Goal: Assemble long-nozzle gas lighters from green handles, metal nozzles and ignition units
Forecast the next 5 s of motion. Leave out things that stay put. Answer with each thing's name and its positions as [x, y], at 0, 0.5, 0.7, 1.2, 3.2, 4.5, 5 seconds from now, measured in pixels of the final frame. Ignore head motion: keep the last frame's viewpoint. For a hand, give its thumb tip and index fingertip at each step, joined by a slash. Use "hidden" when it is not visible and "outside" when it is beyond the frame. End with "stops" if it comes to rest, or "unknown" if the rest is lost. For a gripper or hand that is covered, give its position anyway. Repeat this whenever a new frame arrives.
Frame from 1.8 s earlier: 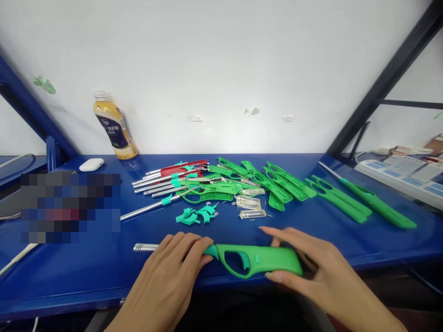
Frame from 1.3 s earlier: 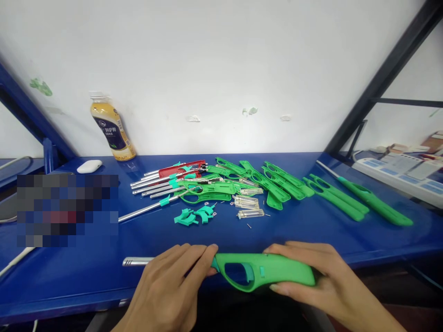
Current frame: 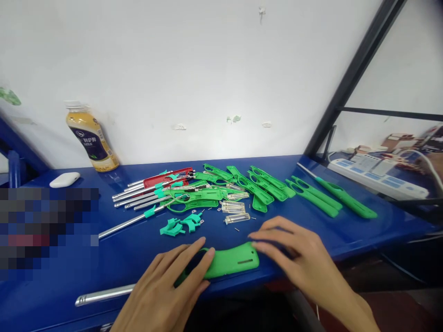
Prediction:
tiny metal screw: [254, 218] [254, 218] [254, 219] [248, 241] hidden hidden hidden
left hand: [198, 278]/[213, 251] [194, 274]/[212, 246] stops
right hand: [256, 241]/[247, 238] [257, 215]/[257, 220] [258, 215]/[258, 221] [249, 236]/[252, 246] unknown

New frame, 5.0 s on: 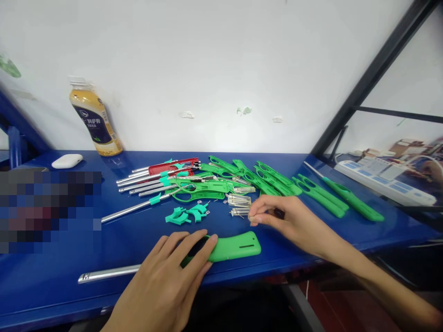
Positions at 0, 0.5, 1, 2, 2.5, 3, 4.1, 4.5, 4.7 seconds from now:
small red-handled screwdriver: hidden [286, 232] [291, 230] [303, 226] [273, 219] [273, 229] [268, 209] [271, 215] [272, 215]
tiny metal screw: [250, 219] [251, 229] [249, 236] hidden hidden hidden hidden hidden hidden
right hand: [249, 216]/[249, 219] [255, 228]/[250, 231] [255, 233]/[251, 239] [345, 167]/[344, 230] [297, 159]/[305, 216] [302, 177]/[311, 248] [272, 190]/[255, 190] [273, 201]/[261, 183] [275, 208]/[268, 184]

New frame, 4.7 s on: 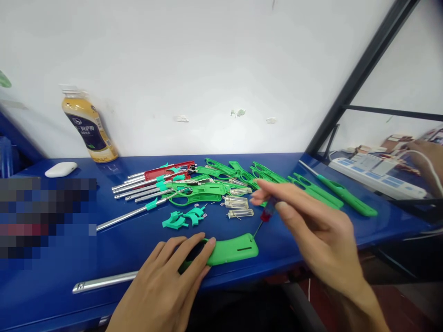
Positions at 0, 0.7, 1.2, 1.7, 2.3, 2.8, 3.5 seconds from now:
right hand: [269, 208]/[259, 186] [271, 215]/[258, 198] [271, 210]/[262, 193] [266, 212]/[261, 199] [269, 212]/[257, 196] [264, 212]/[256, 194] [263, 215]/[254, 199]

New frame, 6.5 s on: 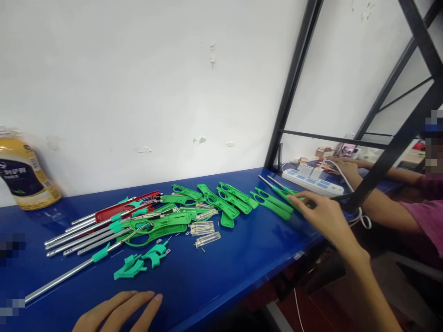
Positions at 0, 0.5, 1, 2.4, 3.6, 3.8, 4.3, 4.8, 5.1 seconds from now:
assembled green long-nozzle lighter: [293, 195] [302, 208] stops
green handle half shell: [223, 206] [226, 207] [232, 244] [207, 280] [207, 280] [207, 280] [207, 284] stops
metal nozzle with teal collar and wires: [97, 257] [97, 257] [97, 257] [96, 254] [74, 287] [102, 306] [131, 310] [122, 305] [139, 305]
right hand: [290, 202]/[294, 198] [230, 216]/[234, 206] [251, 255]/[244, 240] [181, 226]/[181, 214] [199, 210]/[197, 200] [203, 209]/[207, 210] [223, 289]/[212, 270] [221, 283]/[211, 266] [221, 281]/[210, 266]

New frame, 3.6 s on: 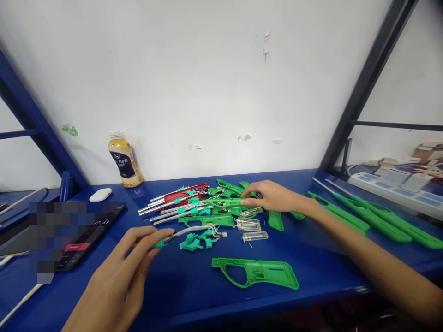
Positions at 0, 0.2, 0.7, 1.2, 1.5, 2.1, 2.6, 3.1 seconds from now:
metal nozzle with teal collar and wires: [163, 243] [177, 262] [195, 273] [191, 266] [201, 272] [201, 271] [201, 271] [199, 277]
left hand: [158, 251]/[171, 232] [167, 271]/[187, 252] [176, 281]/[206, 263] [181, 277]/[198, 254] [187, 282]/[213, 263] [188, 279]/[217, 264] [185, 281]/[215, 264] [197, 282]/[216, 259]
right hand: [244, 204]/[241, 194] [252, 203]/[253, 205] [272, 286]/[259, 264] [271, 280]/[258, 260] stops

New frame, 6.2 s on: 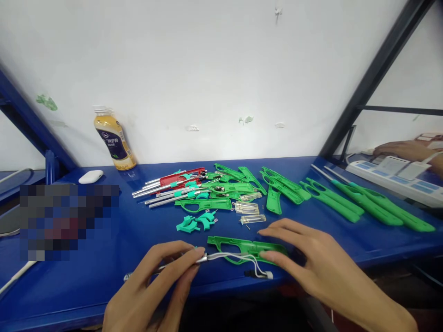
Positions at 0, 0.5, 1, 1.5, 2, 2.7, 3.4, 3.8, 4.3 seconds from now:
green handle half shell: [249, 249] [246, 257] [244, 258] [245, 258] [245, 259] [245, 259] [244, 259] [245, 259] [247, 257]
left hand: [187, 267]/[198, 252] [192, 262]/[203, 248] [191, 261]/[203, 249] [192, 262]/[209, 250] [192, 263]/[210, 253] [196, 261]/[209, 259] [192, 260]/[210, 257] [189, 260]/[211, 255] [190, 265]/[209, 255]
right hand: [264, 248]/[256, 238] [257, 268]/[248, 256] [255, 261]/[248, 263] [258, 262]/[248, 263] [256, 261]/[248, 263] [259, 262]/[249, 262] [262, 263]/[249, 262] [261, 263]/[249, 262] [268, 247]/[258, 245]

